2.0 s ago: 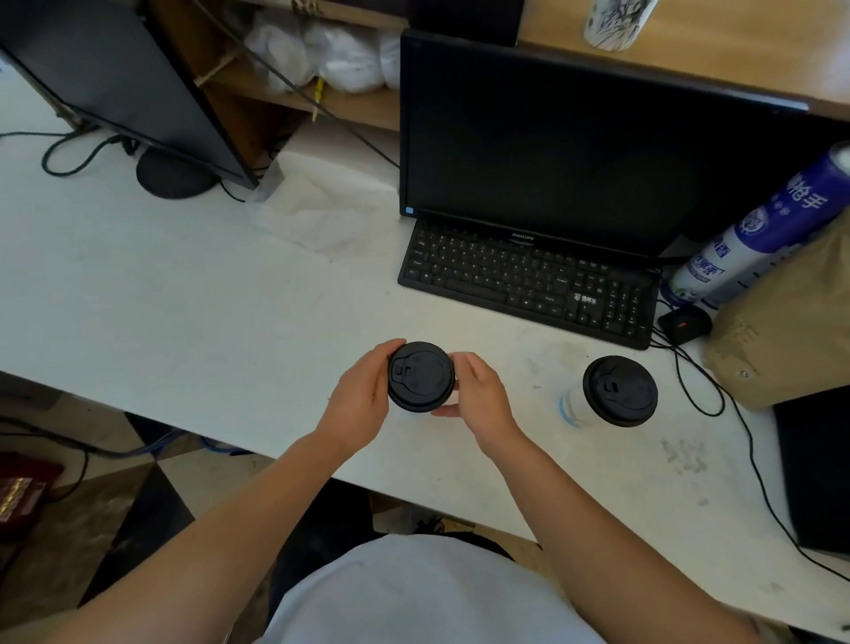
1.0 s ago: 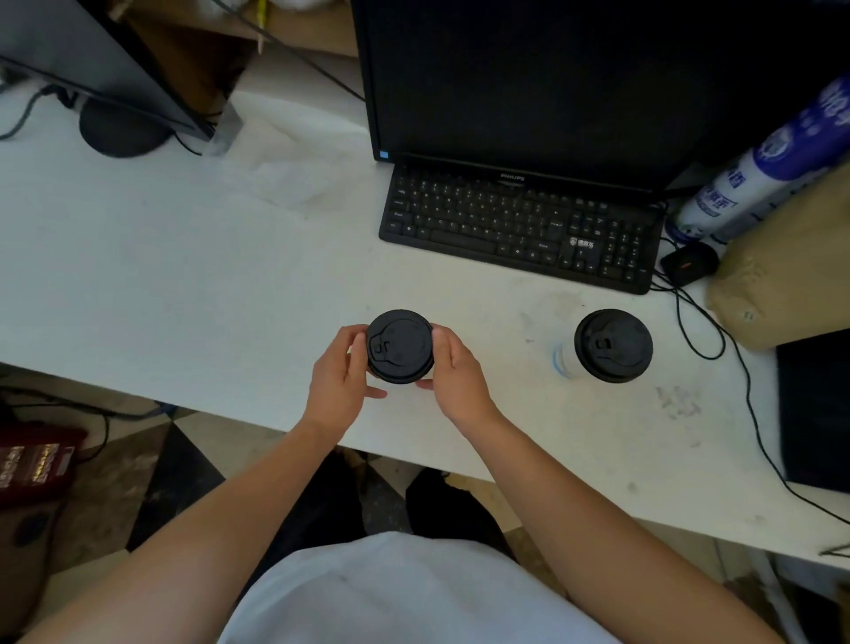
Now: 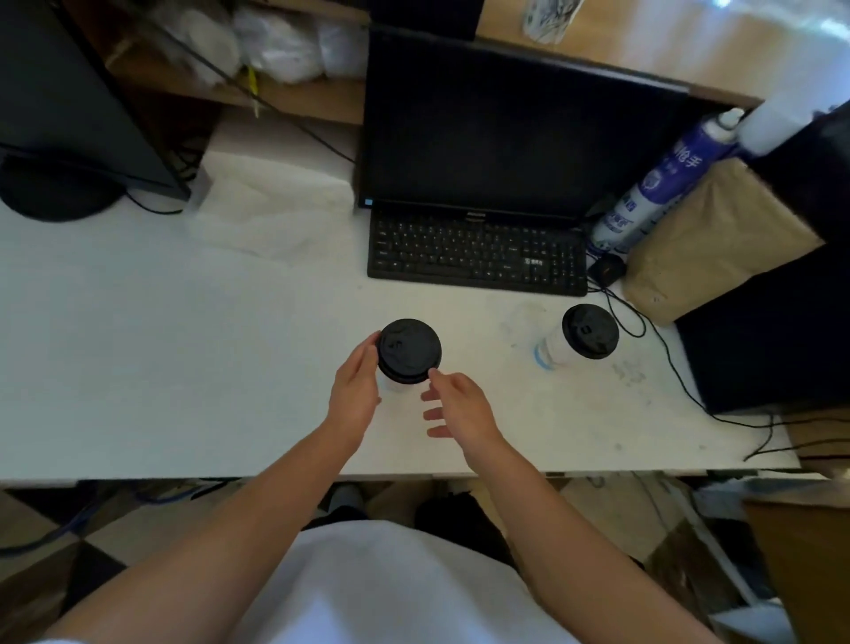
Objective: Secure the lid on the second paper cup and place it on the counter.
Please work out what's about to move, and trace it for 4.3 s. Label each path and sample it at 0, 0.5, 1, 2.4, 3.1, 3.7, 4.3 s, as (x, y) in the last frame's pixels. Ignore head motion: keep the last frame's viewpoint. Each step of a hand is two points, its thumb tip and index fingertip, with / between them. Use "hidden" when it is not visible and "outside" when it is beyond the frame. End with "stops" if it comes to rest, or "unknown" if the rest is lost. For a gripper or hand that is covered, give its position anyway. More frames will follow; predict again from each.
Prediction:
white paper cup with black lid: (406, 360) (417, 350) (436, 341) (468, 256) (471, 300) (451, 349) (445, 360)
left hand: (367, 343)/(382, 330) (382, 321)/(396, 324) (397, 313)/(421, 322) (358, 396)/(336, 360) (357, 393)/(333, 353) stops
right hand: (433, 368)/(429, 385) (435, 333)/(431, 321) (438, 335)/(436, 301) (470, 280)/(424, 242) (457, 326)/(446, 301) (461, 362)/(426, 320) (443, 396)/(457, 328)

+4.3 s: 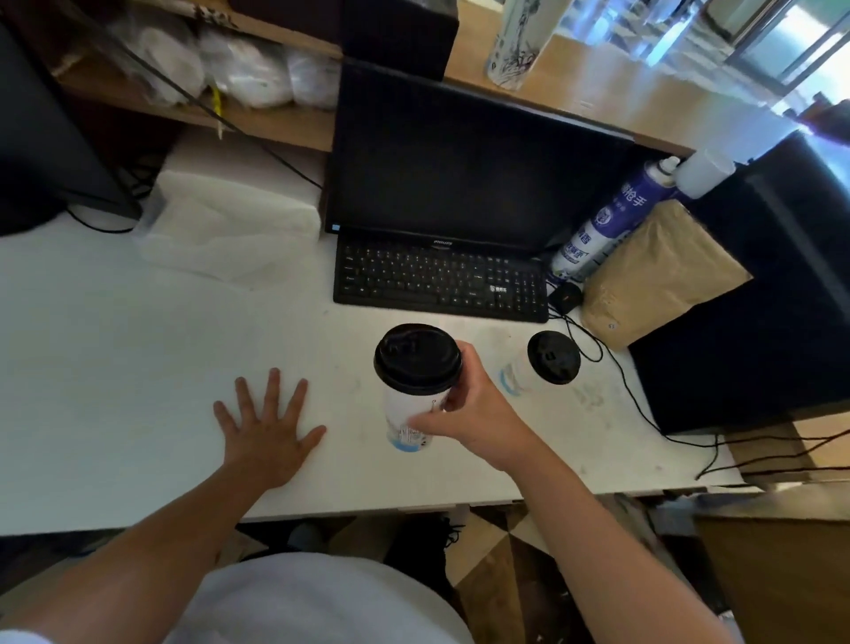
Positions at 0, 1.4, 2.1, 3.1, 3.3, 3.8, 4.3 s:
white paper cup with black lid: (416, 389) (555, 267) (641, 167) (648, 37) (632, 37) (638, 37) (623, 44)
left hand: (322, 421)/(297, 376) (570, 307)/(535, 239) (654, 196)/(631, 148) (632, 61)/(631, 16) (609, 61)/(620, 12) (638, 75)/(626, 33) (614, 70)/(616, 39)
right hand: (413, 427)/(427, 356) (566, 302)/(558, 259) (641, 192)/(638, 153) (663, 48)/(655, 31) (649, 50)/(647, 31) (641, 58)/(642, 40) (615, 69)/(618, 52)

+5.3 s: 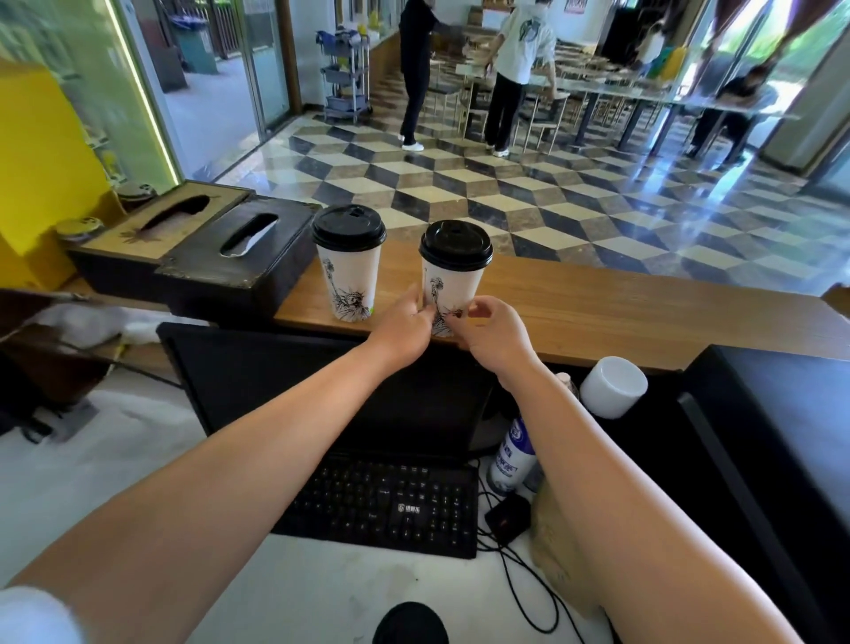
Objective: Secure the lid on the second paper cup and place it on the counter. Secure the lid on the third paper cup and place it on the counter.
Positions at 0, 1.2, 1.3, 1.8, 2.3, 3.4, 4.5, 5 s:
white paper cup with black lid: (452, 279) (449, 299) stops
white paper cup with black lid: (410, 625) (407, 626) (405, 623) (381, 627) outside outside outside outside
left hand: (436, 302)/(443, 287) outside/(397, 587) outside/(392, 603) outside/(364, 617) outside outside outside outside
right hand: (443, 315)/(458, 311) outside/(413, 608) outside/(406, 609) outside/(391, 623) outside outside outside outside

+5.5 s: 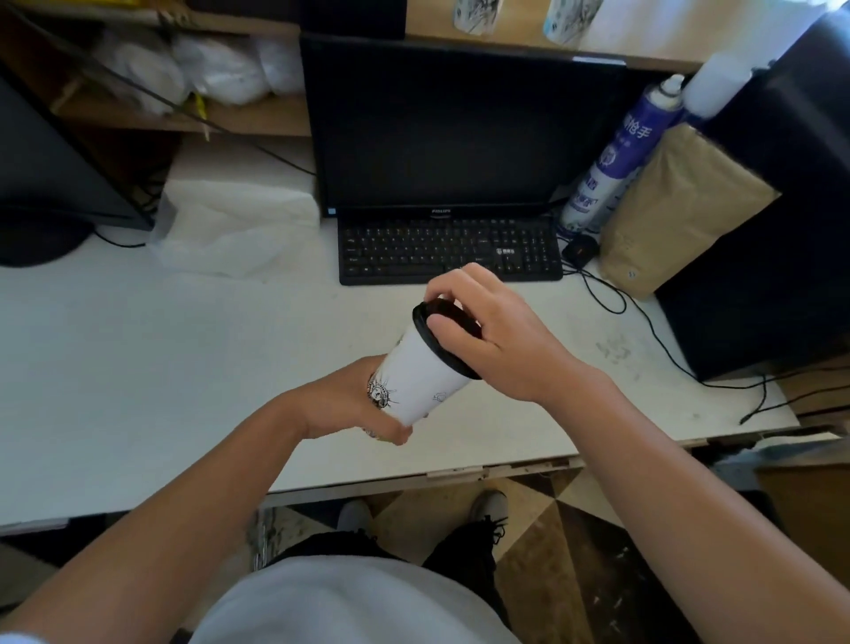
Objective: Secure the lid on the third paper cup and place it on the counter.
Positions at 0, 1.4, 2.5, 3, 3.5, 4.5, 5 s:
white paper cup with black lid: (421, 368) (396, 372) (408, 391) (423, 369) (410, 350) (400, 387) (407, 372)
left hand: (403, 439)/(422, 396) (399, 441)/(423, 401) (390, 460)/(416, 429) (421, 419)/(410, 376) (421, 411)/(400, 365) (403, 468)/(413, 418) (411, 447)/(417, 397)
right hand: (434, 313)/(429, 304) (439, 345)/(427, 308) (408, 347)/(412, 329) (441, 299)/(459, 312) (444, 294)/(429, 317) (387, 366)/(402, 333) (393, 365)/(412, 317)

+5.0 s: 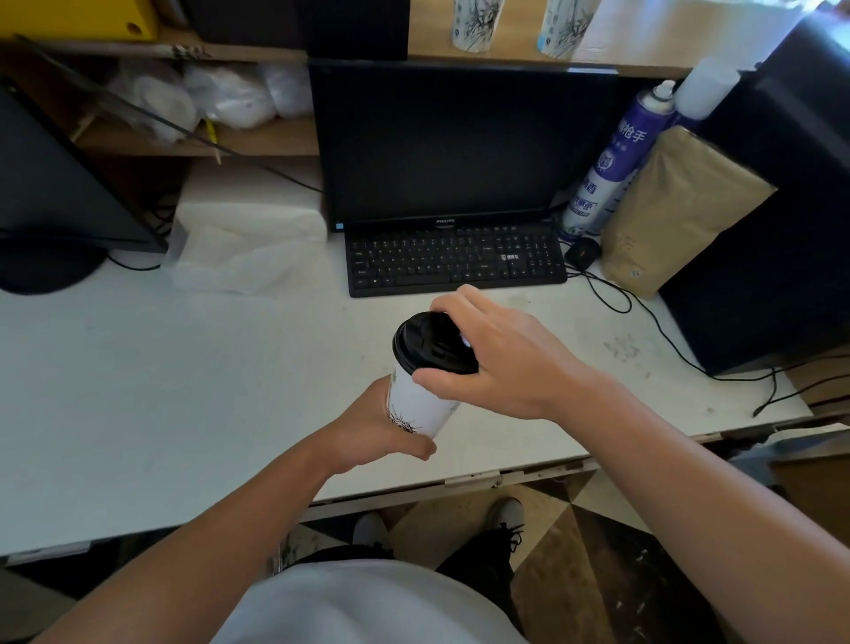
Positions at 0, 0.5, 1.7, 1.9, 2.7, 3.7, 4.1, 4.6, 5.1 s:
white paper cup with black lid: (428, 377) (425, 360) (422, 377) (424, 376) (427, 383) (428, 397) (428, 392) (434, 393) (422, 385)
left hand: (434, 451)/(436, 402) (438, 417)/(425, 364) (392, 359)/(407, 359) (393, 357)/(408, 358) (394, 367)/(408, 363) (389, 373)/(399, 381) (390, 373)/(400, 384) (398, 371)/(417, 372) (381, 361)/(408, 362)
right hand: (418, 369)/(431, 322) (418, 329)/(446, 310) (452, 361)/(438, 357) (456, 359)/(441, 361) (465, 373)/(446, 369) (459, 368)/(447, 368) (459, 368)/(440, 362) (469, 372)/(445, 367) (414, 400)/(426, 355)

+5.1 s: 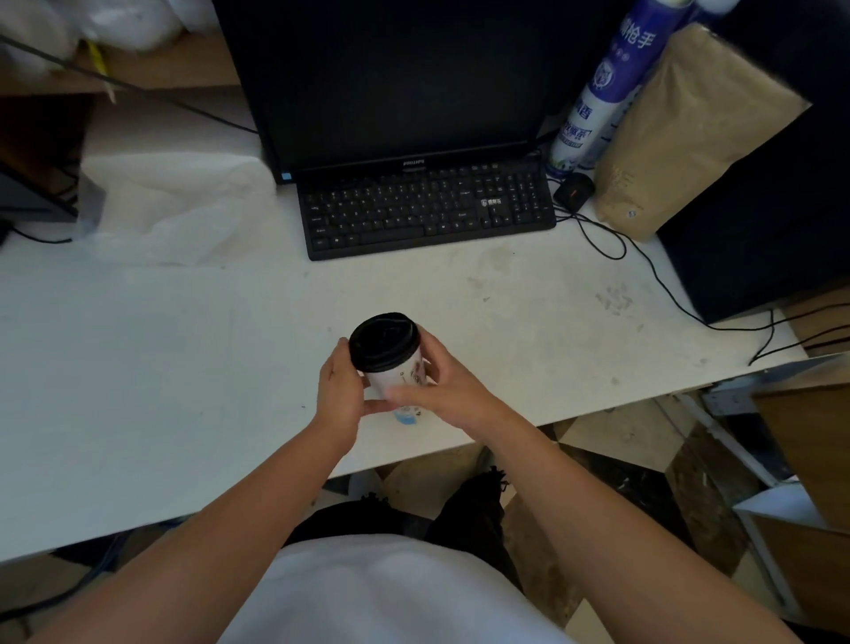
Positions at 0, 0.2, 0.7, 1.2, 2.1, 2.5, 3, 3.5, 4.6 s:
white paper cup with black lid: (393, 365) (404, 370) (439, 312) (493, 210) (485, 271) (484, 264) (575, 193) (620, 105) outside
left hand: (344, 340)/(375, 340) (349, 336)/(382, 346) (352, 392)/(312, 345) (349, 390)/(312, 347) (359, 383)/(314, 341) (451, 326)/(439, 278) (585, 247)/(571, 176) (606, 144)/(604, 82) outside
right hand: (383, 386)/(396, 330) (385, 389)/(405, 335) (442, 343)/(415, 279) (489, 253)/(452, 203) (482, 308)/(462, 244) (462, 296)/(491, 231) (545, 227)/(586, 163) (632, 132)/(643, 75) outside

